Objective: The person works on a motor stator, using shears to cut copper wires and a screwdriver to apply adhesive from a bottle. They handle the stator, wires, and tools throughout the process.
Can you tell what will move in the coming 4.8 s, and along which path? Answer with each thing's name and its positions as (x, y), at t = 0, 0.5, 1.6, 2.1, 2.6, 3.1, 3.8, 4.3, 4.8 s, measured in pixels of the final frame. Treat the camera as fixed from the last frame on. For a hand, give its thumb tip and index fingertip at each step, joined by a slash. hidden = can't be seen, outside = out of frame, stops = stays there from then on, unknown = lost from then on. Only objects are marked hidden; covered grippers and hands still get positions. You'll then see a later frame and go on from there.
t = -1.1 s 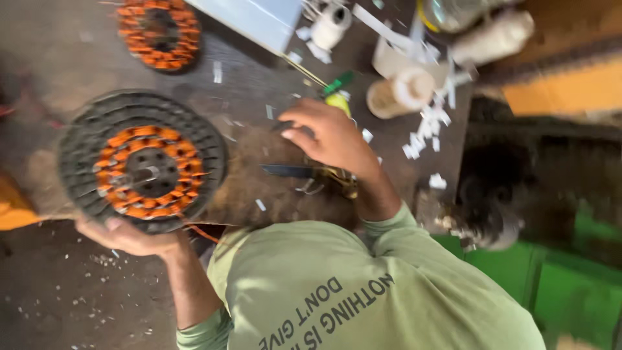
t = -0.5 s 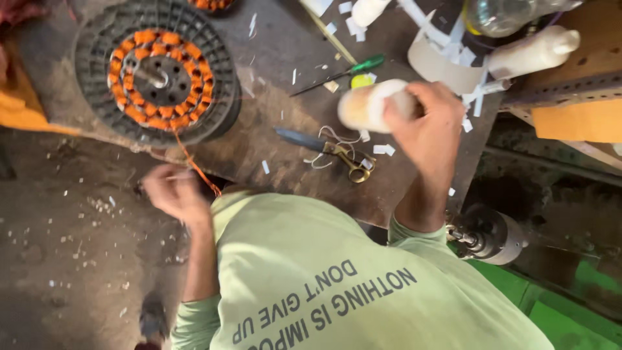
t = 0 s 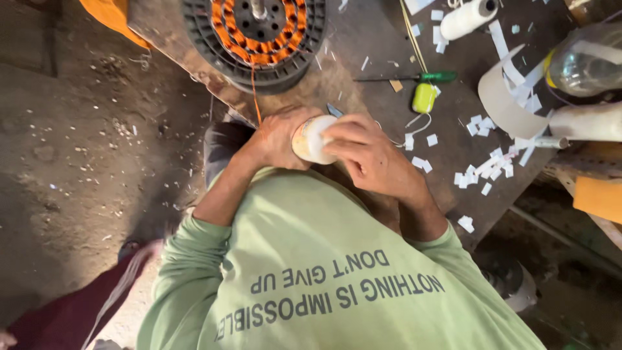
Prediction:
white plastic adhesive bottle: (313, 139) (319, 138) (328, 154) (327, 147) (319, 138) (307, 142) (311, 142) stops
round white bottle cap: (335, 139) (342, 137) (377, 142) (383, 104) stops
green-handled screwdriver: (416, 78) (416, 78) (416, 78) (416, 78) (413, 80) (467, 103) (378, 160) (321, 159) (324, 157)
left hand: (312, 163)/(322, 118) (313, 161)/(323, 116) (317, 184)/(325, 135) (317, 173)/(321, 123) (312, 165)/(313, 117) (305, 164)/(306, 117) (313, 159)/(310, 115) (307, 161)/(307, 119) (309, 164)/(308, 120)
right hand: (336, 163)/(326, 156) (354, 161)/(352, 121) (365, 163)/(372, 136) (370, 117)/(380, 100) (423, 88)/(425, 73) (441, 92)/(454, 83) (391, 174)/(397, 162) (315, 166)/(317, 153) (319, 163)/(325, 152)

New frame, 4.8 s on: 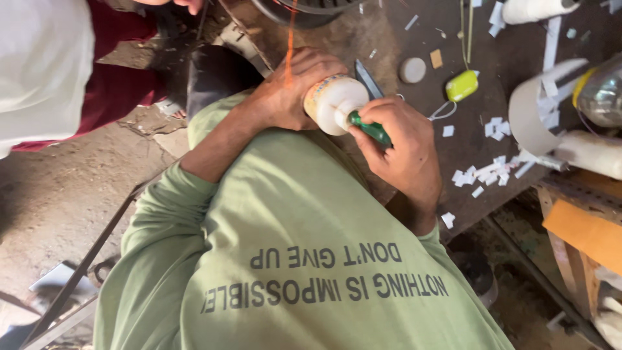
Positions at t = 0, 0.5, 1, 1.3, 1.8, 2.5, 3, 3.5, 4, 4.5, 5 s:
green-handled screwdriver: (362, 122) (352, 131) (394, 138) (423, 146) (441, 147) (469, 113) (468, 108) (454, 101) (450, 99) (465, 35) (453, 18)
black plastic wire spool: (306, 8) (306, 8) (306, 8) (306, 8) outside outside outside stops
thin copper lead wire: (381, 11) (381, 11) (381, 11) (381, 11) (381, 11) (381, 11) (381, 11) (350, 22) (324, 32) (326, 50) (330, 41)
left hand: (327, 125)/(345, 73) (326, 132)/(347, 74) (314, 140)/(324, 78) (270, 97)/(270, 66) outside outside outside (346, 50)/(372, 5) (332, 45)/(328, 23) (320, 57)/(327, 49) (319, 65)/(329, 56)
right hand: (352, 128)/(368, 117) (342, 126)/(359, 113) (398, 121)/(429, 120) (433, 125)/(473, 124) (452, 128)/(497, 133) (521, 96)/(535, 102) (521, 88)/(522, 97) (505, 83)/(506, 90) (503, 81)/(500, 82) (530, 26)/(525, 23) (519, 3)/(512, 8)

